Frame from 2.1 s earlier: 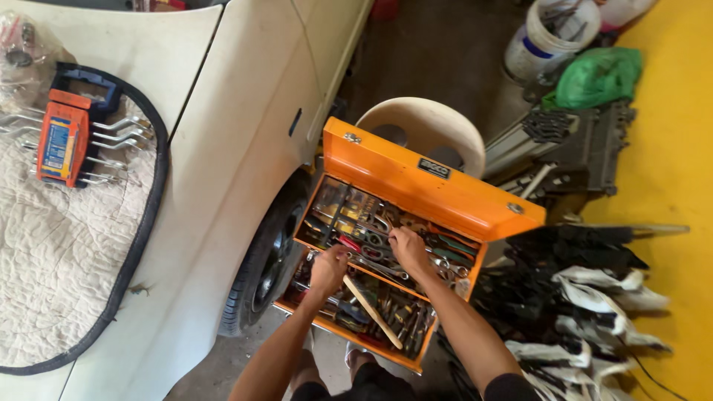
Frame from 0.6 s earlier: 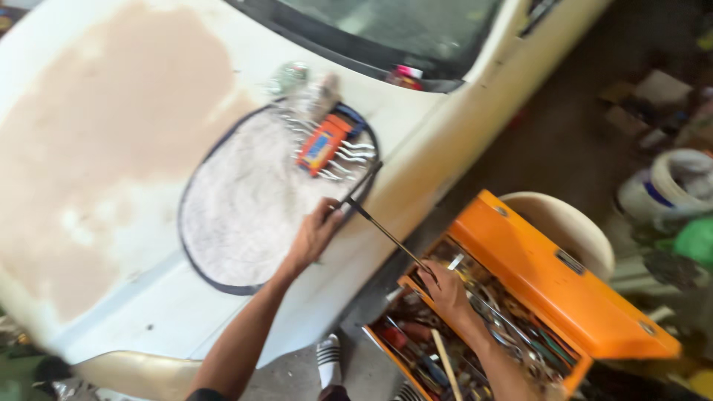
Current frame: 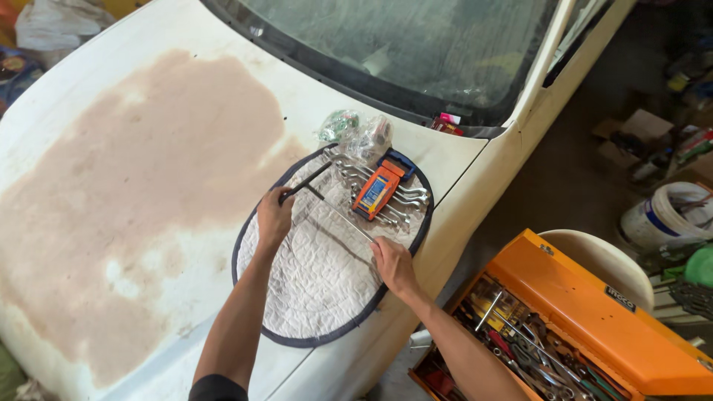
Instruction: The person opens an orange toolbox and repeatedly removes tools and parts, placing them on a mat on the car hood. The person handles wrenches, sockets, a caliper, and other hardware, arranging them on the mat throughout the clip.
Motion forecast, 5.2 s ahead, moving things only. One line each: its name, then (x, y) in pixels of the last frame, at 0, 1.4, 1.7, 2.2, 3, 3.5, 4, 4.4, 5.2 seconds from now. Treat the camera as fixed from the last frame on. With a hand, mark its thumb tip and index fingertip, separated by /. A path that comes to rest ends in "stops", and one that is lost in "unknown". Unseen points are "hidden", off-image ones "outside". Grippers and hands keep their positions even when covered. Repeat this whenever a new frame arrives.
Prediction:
all-metal T-handle socket wrench: hidden (511, 334) (511, 334) (511, 334) (508, 333) (500, 328) (419, 286) (328, 259) (337, 218)
left hand: (291, 197)/(288, 189) (495, 306)/(498, 301) (515, 330)/(518, 326) (479, 318)/(477, 316) (473, 305)/(471, 296) (459, 297)/(458, 288) (366, 255)/(371, 250) (257, 243)/(263, 233) (284, 197)/(285, 192)
right hand: (372, 244)/(377, 246) (549, 357)/(556, 343) outside/(607, 394) (569, 386)/(569, 377) (548, 371)/(551, 367) (541, 373)/(533, 365) (473, 342)/(464, 343) (384, 298)/(379, 299) (376, 246)/(381, 239)

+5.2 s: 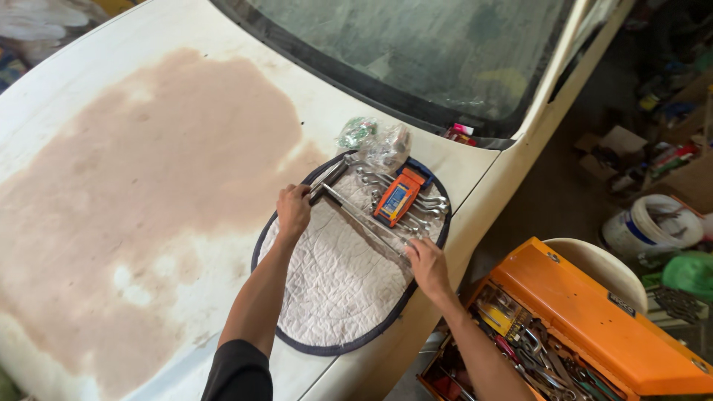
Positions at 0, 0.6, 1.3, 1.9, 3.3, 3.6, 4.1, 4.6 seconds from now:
dark-handled scissors: (500, 350) (500, 350) (500, 350) (500, 350) (511, 321) (468, 305) (393, 275) (372, 259)
left hand: (309, 194)/(310, 189) (358, 219)/(360, 206) (529, 327)/(538, 321) (518, 355)/(522, 349) (507, 336)/(508, 328) (464, 322)/(460, 309) (389, 298)/(387, 287) (368, 265)/(366, 260)
right hand: (406, 248)/(411, 242) (417, 265)/(424, 249) (571, 387)/(578, 373) outside/(578, 394) (525, 348)/(523, 337) (486, 322)/(481, 311) (422, 287)/(417, 279) (397, 268)/(401, 249)

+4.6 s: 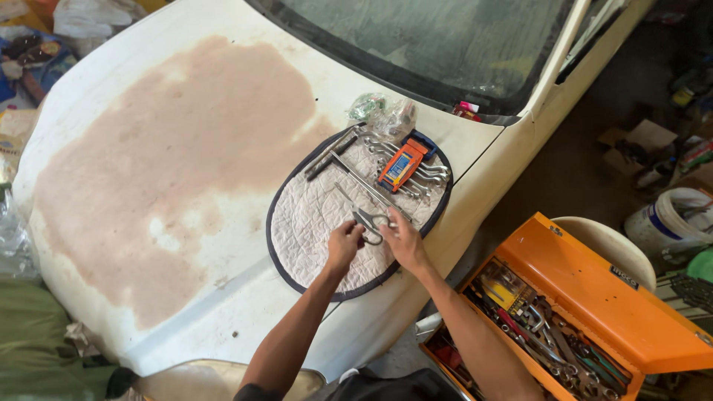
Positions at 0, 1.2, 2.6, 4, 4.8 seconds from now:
dark-handled scissors: (363, 218) (349, 190) stops
red-handled pry tool: (500, 313) (500, 313) (500, 313) (500, 313) (495, 299)
left hand: (361, 226)/(361, 223) (412, 217)/(416, 212) (476, 323)/(474, 321) (481, 315)/(481, 310) (476, 303)/(480, 301)
right hand: (384, 226)/(390, 211) (421, 242)/(418, 233) (525, 358)/(525, 353) (501, 342)/(503, 336) (537, 349)/(538, 344)

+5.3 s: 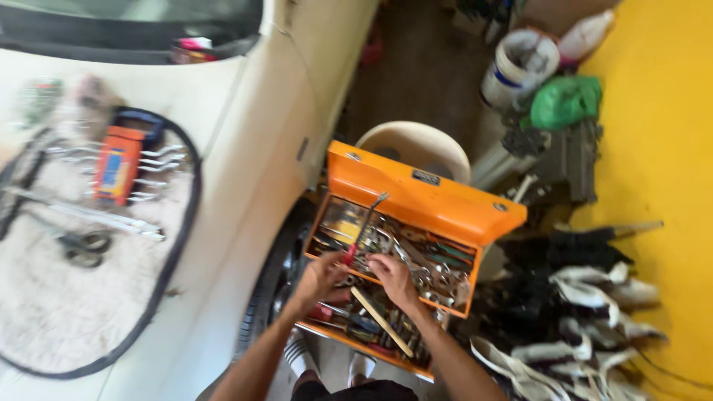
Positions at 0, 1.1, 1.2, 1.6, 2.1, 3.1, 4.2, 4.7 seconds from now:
red-handled pry tool: (361, 232) (132, 217) (123, 201) (112, 191) (122, 201) stops
left hand: (344, 269)/(345, 259) (140, 221)/(139, 209) (139, 227)/(136, 213) (121, 245)/(117, 231) (128, 243)/(111, 226) (286, 233)/(275, 197) (376, 257)/(377, 254) (384, 255)/(389, 252)
right hand: (371, 264)/(368, 258) (162, 229)/(157, 217) (157, 212)/(151, 198) (156, 202)/(141, 188) (150, 221)/(137, 201) (360, 258)/(385, 227) (425, 280)/(426, 270) (438, 286)/(439, 276)

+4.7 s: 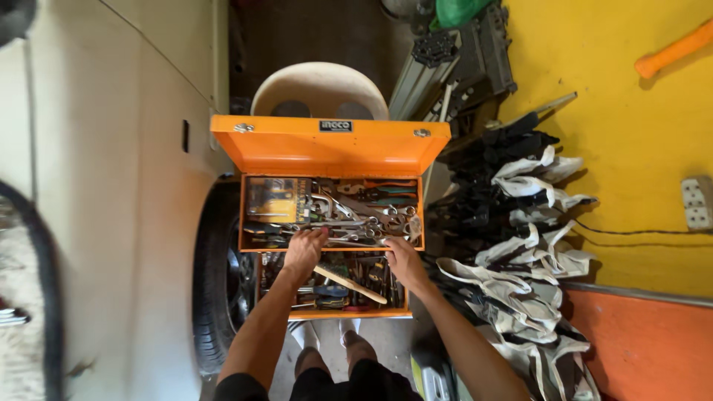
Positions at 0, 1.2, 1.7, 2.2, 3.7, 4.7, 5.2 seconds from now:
large silver combination wrench: (351, 239) outside outside outside outside stops
slim silver ring wrench: hidden hidden hidden hidden (324, 249) (330, 250) (295, 238)
left hand: (322, 240)/(327, 233) outside outside outside (282, 259)/(287, 254) (297, 253)/(299, 246) (252, 235)/(262, 224)
right hand: (387, 254)/(386, 243) outside/(22, 380) outside outside (370, 253)/(364, 244) (358, 244)/(356, 242) (333, 252)/(327, 255)

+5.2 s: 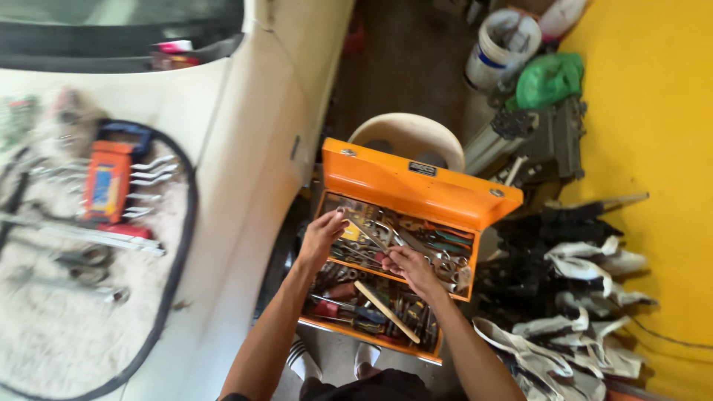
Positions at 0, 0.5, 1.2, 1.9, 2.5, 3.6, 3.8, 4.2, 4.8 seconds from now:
slim silver ring wrench: (365, 233) (266, 224) (147, 270) (121, 266) (92, 291) (92, 291) hidden hidden hidden
thin dark-handled screwdriver: (333, 235) (333, 235) (333, 235) (333, 235) (333, 235) (333, 235) (333, 235) (335, 234) (329, 220)
left hand: (341, 218)/(347, 213) (277, 243)/(282, 245) (133, 265)/(146, 264) (111, 276)/(114, 269) (212, 265)/(215, 259) (346, 254)/(348, 250) (333, 252)/(336, 244) (337, 246)/(341, 238) (348, 250)/(344, 236)
right hand: (394, 253)/(386, 255) (299, 257)/(295, 256) (147, 291)/(143, 281) (128, 285)/(116, 281) (249, 266)/(247, 256) (403, 264)/(403, 261) (391, 268)/(391, 263) (390, 268)/(389, 261) (365, 262)/(368, 241)

